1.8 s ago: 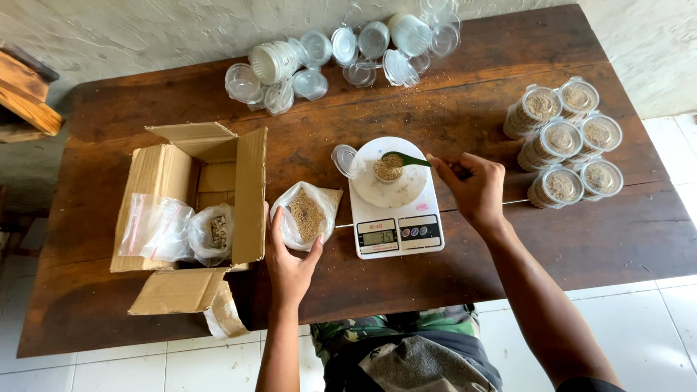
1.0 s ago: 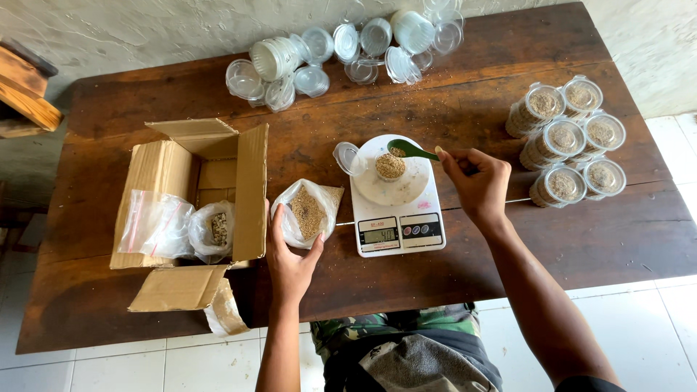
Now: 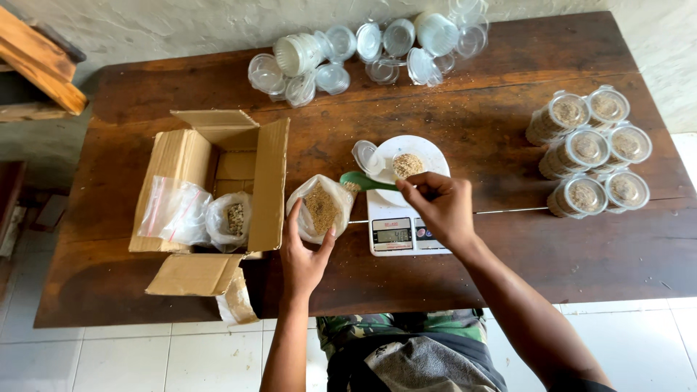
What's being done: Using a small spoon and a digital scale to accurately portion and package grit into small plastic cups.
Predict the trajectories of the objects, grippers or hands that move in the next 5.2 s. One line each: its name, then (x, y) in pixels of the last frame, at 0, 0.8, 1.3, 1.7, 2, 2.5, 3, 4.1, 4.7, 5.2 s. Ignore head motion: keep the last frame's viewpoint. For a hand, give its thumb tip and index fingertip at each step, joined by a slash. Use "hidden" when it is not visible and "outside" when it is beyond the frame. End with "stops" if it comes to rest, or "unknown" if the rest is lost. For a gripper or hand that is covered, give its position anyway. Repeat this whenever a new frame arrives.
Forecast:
small green spoon: (368, 183) (329, 222) (342, 216) stops
clear lidded plastic cup of grit: (407, 167) (407, 167) (407, 167) (407, 167) (407, 167) (407, 167) (410, 167) (406, 142) (409, 117) (416, 109)
left hand: (333, 229)/(298, 198) (333, 228)/(296, 198) (333, 229)/(296, 198) (335, 231)/(296, 199) (339, 236)/(300, 201) (375, 227)/(353, 190) (421, 195)/(382, 137) (413, 162)/(409, 124) (422, 143)/(399, 86) (397, 85)/(410, 107)
right hand: (399, 184)/(402, 187) (342, 220)/(344, 212) (376, 184)/(379, 152) (365, 188)/(351, 150) (352, 178)/(357, 131) (388, 135)/(400, 115) (409, 151)/(415, 142) (413, 115)/(415, 116) (414, 109)/(420, 135) (419, 103)/(412, 110)

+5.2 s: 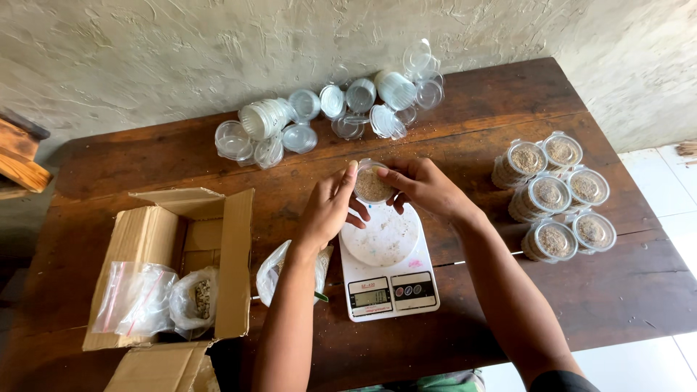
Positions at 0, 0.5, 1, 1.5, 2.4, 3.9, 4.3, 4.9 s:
left hand: (352, 162)/(369, 178) (355, 165)/(366, 163) (353, 166)/(364, 158) (361, 170)/(366, 142) (388, 190)/(377, 135) (380, 193)/(375, 151) (384, 198)/(380, 149) (363, 173)/(370, 152)
right hand: (378, 172)/(374, 175) (378, 162)/(384, 193) (380, 162)/(383, 191) (385, 156)/(391, 190) (388, 155)/(395, 192) (390, 155)/(396, 195) (391, 157)/(402, 198) (389, 157)/(400, 199)

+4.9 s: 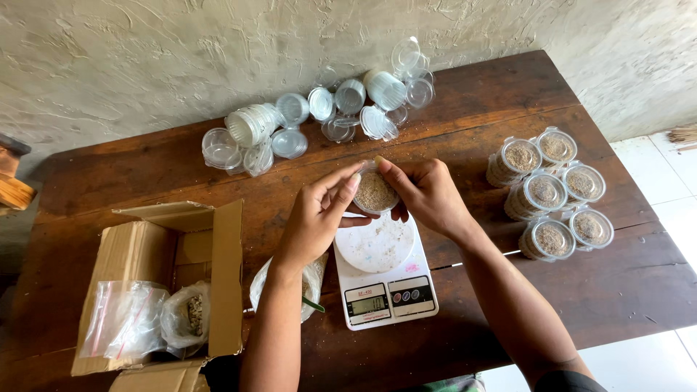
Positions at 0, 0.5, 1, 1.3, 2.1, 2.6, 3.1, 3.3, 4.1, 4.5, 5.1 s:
left hand: (354, 181)/(361, 158) (347, 177)/(361, 171) (349, 185)/(362, 182) (352, 180)/(364, 186) (381, 212)/(369, 157) (379, 215)/(370, 162) (382, 215)/(382, 151) (369, 211)/(381, 161) (386, 207)/(377, 152) (385, 208)/(376, 153) (377, 208)/(379, 150)
right hand: (380, 164)/(393, 207) (378, 168)/(399, 213) (378, 170)/(401, 214) (376, 174)/(403, 216) (385, 164)/(401, 209) (385, 159)/(398, 208) (389, 159)/(395, 208) (387, 161)/(391, 212) (393, 158)/(393, 207) (391, 159)/(396, 207) (398, 154)/(396, 204)

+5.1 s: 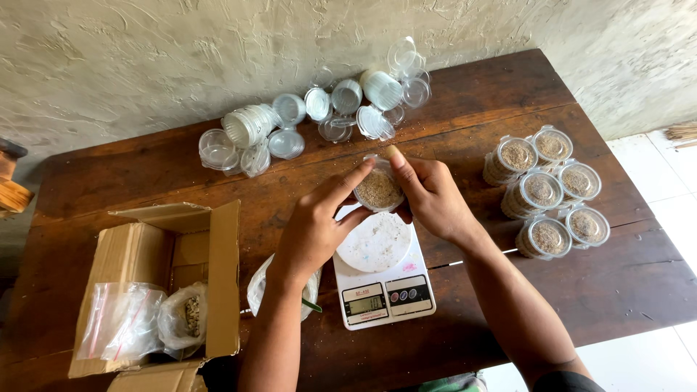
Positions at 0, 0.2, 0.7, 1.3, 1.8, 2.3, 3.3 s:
clear lidded plastic cup of grit: (378, 186) (376, 183) (371, 185) (377, 185) (384, 180) (422, 179) (631, 225)
left hand: (373, 209)/(374, 151) (369, 208)/(372, 157) (374, 211)/(368, 168) (358, 196)/(381, 179) (337, 184)/(340, 158) (349, 188)/(340, 166) (377, 192)/(373, 176)
right hand: (393, 155)/(392, 205) (393, 153)/(373, 149) (352, 219)/(360, 156) (359, 211)/(366, 151) (368, 203)/(372, 145) (405, 204)/(412, 148) (601, 235)/(661, 186)

